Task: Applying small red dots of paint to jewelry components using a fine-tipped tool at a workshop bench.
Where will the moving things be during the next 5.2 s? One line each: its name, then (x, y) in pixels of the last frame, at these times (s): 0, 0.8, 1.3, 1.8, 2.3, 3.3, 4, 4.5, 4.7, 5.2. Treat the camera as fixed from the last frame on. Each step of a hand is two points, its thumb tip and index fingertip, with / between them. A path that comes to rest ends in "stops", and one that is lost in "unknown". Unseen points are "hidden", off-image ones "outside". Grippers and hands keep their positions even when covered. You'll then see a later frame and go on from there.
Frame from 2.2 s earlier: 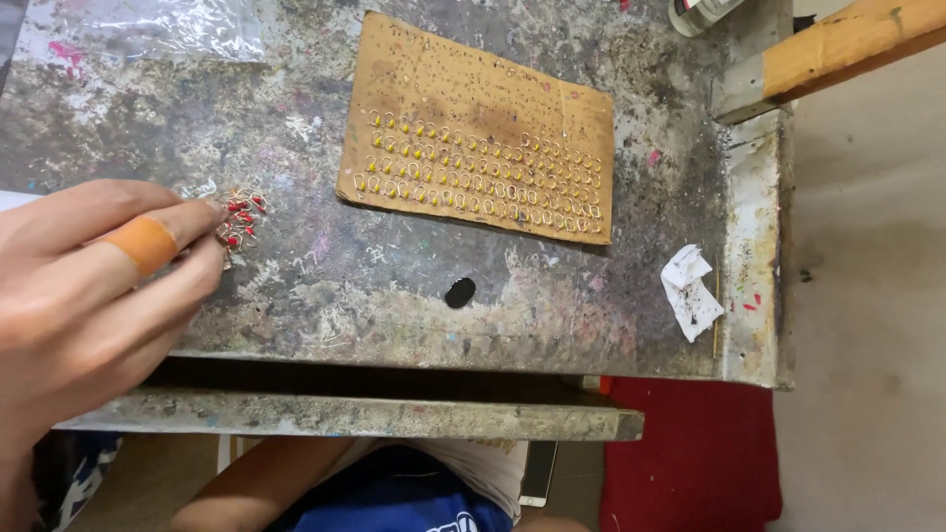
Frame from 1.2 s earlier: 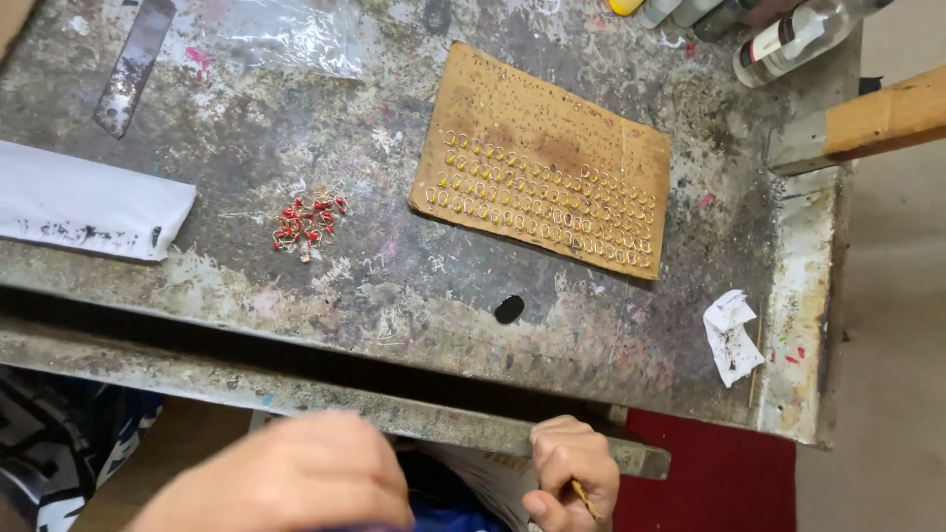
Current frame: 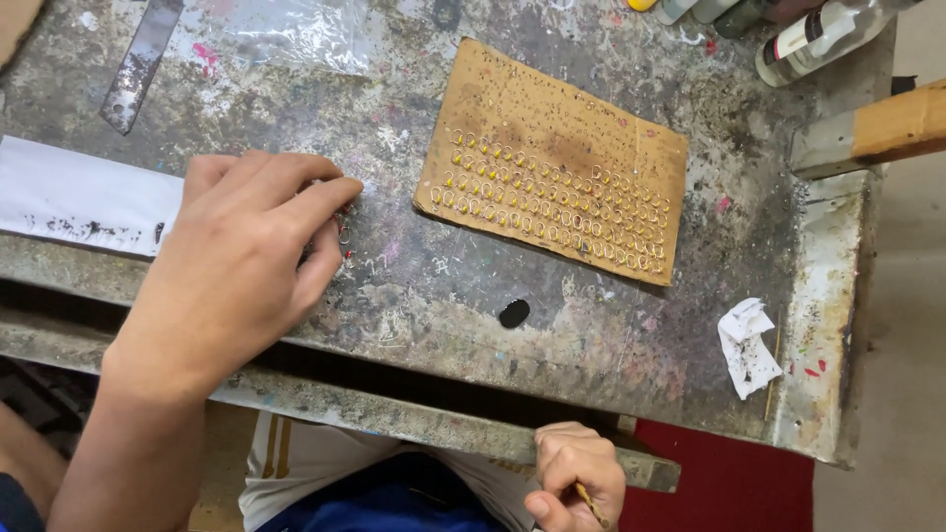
small bunch of red-tipped earrings: hidden (374, 253) (387, 258) (423, 286) (423, 286) (423, 286) (411, 290) stops
left hand: (334, 222)/(353, 192) (355, 244)/(377, 231) (364, 279)/(396, 245) (385, 284)/(406, 261) (346, 237)/(347, 242) (433, 299)/(422, 264) (407, 275)/(419, 268) (399, 287)/(396, 271) (399, 287)/(394, 283) (371, 266)/(369, 259)

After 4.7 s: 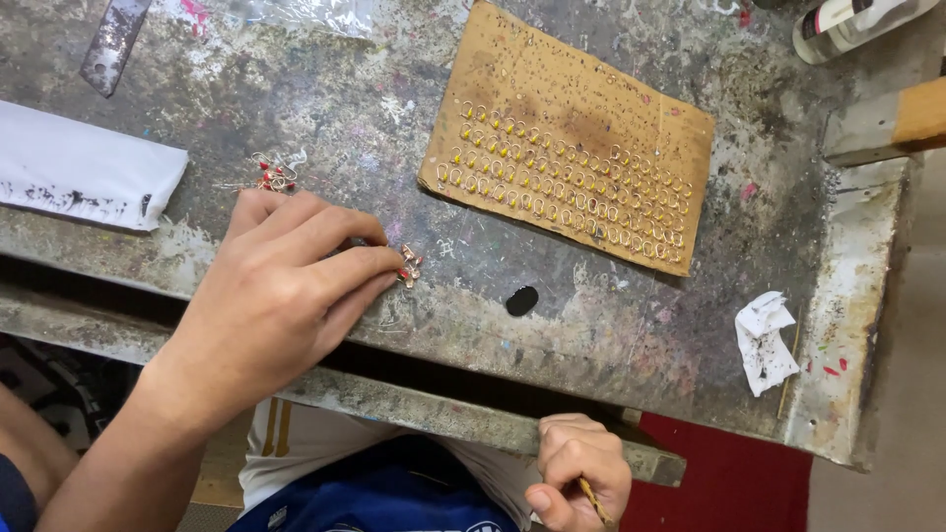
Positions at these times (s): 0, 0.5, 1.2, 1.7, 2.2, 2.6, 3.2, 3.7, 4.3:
fine-tipped paint tool with patterned yellow handle: (594, 501) (594, 500) (597, 506) (594, 504) (597, 501) (596, 499) (518, 381) (472, 324) (477, 334)
small bunch of red-tipped earrings: (408, 265) (410, 271) (410, 271) (422, 281) (431, 276) (431, 273) hidden hidden hidden
left hand: (399, 270)/(394, 265) (369, 247)/(368, 239) (410, 284)/(400, 288) (413, 278)/(406, 283) (423, 273)/(414, 281) (422, 274)/(430, 266) (420, 275)/(428, 276) (417, 278)/(425, 276) (405, 267)/(413, 268)
right hand: (528, 490)/(547, 491) (531, 492)/(546, 491) (539, 494)/(556, 493) (532, 490)/(552, 493) (537, 487)/(556, 490) (537, 485)/(555, 489) (462, 345)/(477, 334) (441, 292)/(440, 281) (445, 281)/(450, 281)

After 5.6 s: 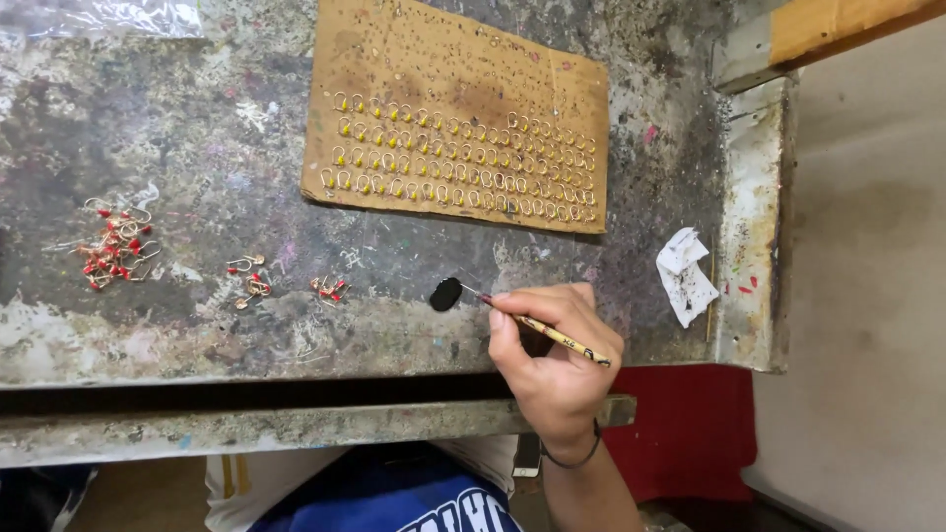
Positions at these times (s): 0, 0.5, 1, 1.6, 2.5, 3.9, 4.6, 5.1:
fine-tipped paint tool with patterned yellow handle: (538, 325) (527, 324) (551, 330) (507, 436) (491, 427) (486, 425) (485, 427) (554, 384)
right hand: (496, 304)/(498, 307) (487, 300)/(488, 304) (511, 313)/(513, 313) (460, 410)/(481, 415) (437, 410)/(461, 411) (435, 409)/(457, 408) (434, 410)/(456, 409) (498, 360)/(512, 358)

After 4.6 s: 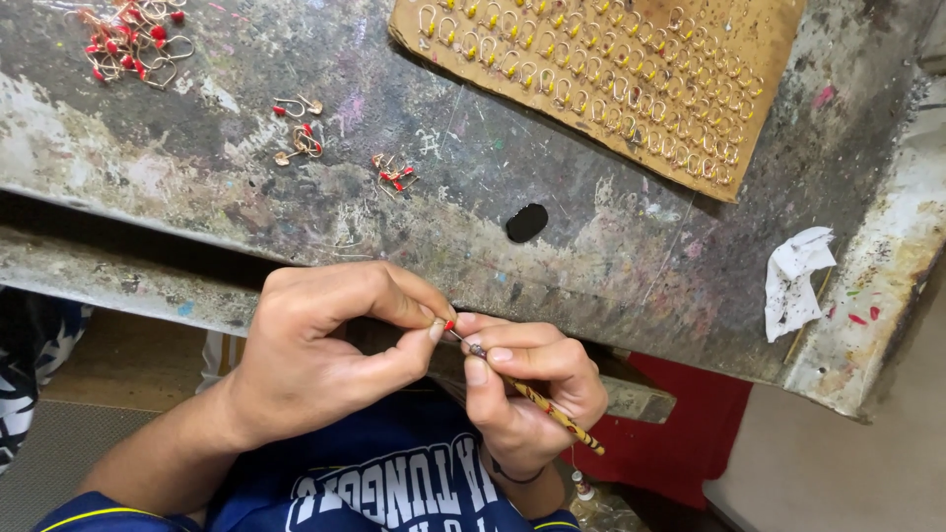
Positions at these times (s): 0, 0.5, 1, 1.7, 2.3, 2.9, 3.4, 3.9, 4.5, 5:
fine-tipped paint tool with patterned yellow handle: (529, 393) (635, 368) (623, 294) (535, 397) (530, 387) (531, 388) (533, 389) (529, 392) (526, 394) (660, 352)
right hand: (472, 357)/(499, 363) (567, 320)/(587, 323) (573, 245)/(575, 249) (486, 363)/(512, 373) (479, 357)/(503, 364) (478, 356)/(502, 364) (482, 359)/(506, 366) (477, 363)/(500, 367) (476, 366)/(498, 370) (602, 313)/(614, 311)

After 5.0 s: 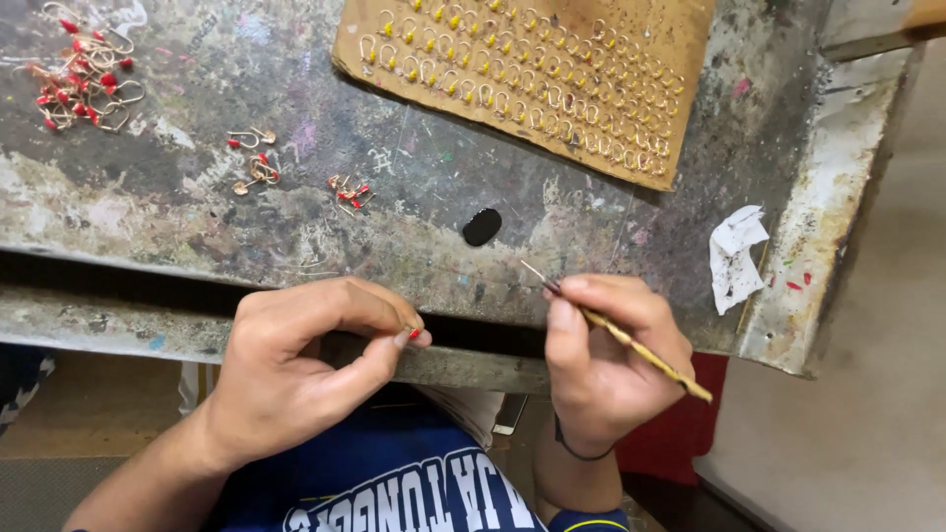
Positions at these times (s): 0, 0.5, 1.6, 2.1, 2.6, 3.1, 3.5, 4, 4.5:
fine-tipped paint tool with patterned yellow handle: (615, 331) (577, 282) (494, 391) stops
right hand: (561, 302)/(571, 299) (533, 251)/(537, 252) (447, 372)/(474, 377) stops

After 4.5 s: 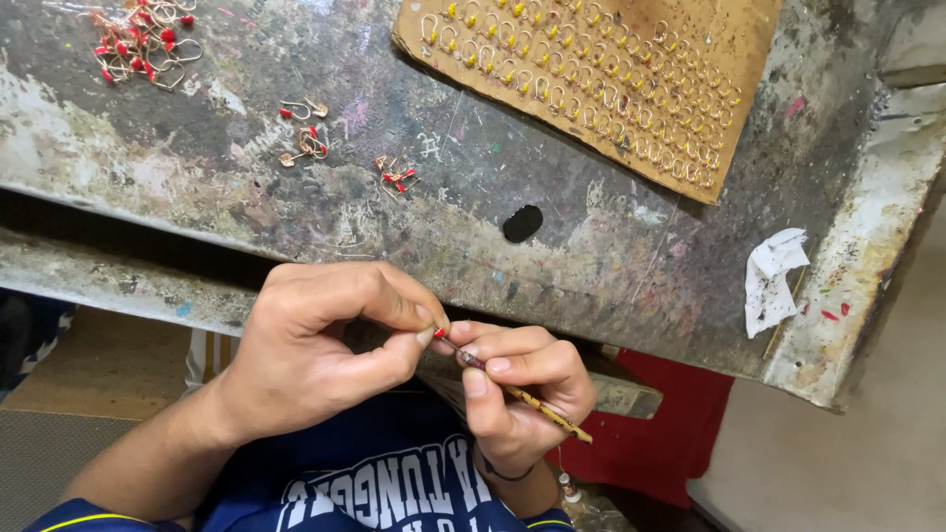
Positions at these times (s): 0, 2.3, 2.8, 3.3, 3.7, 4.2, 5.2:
fine-tipped paint tool with patterned yellow handle: (520, 393) (584, 420) (584, 417) (613, 413) (596, 413) (595, 414) (627, 293)
gold hook earring with red tip: (439, 332) hidden hidden (659, 33) stops
gold hook earring with red tip: hidden hidden hidden hidden hidden (421, 165) (438, 355)
right hand: (473, 370)/(498, 374) (525, 387)/(551, 393) (527, 386)/(549, 390) (565, 382)/(591, 390) (555, 376)/(577, 384) (556, 373)/(575, 382) (583, 256)/(583, 255)

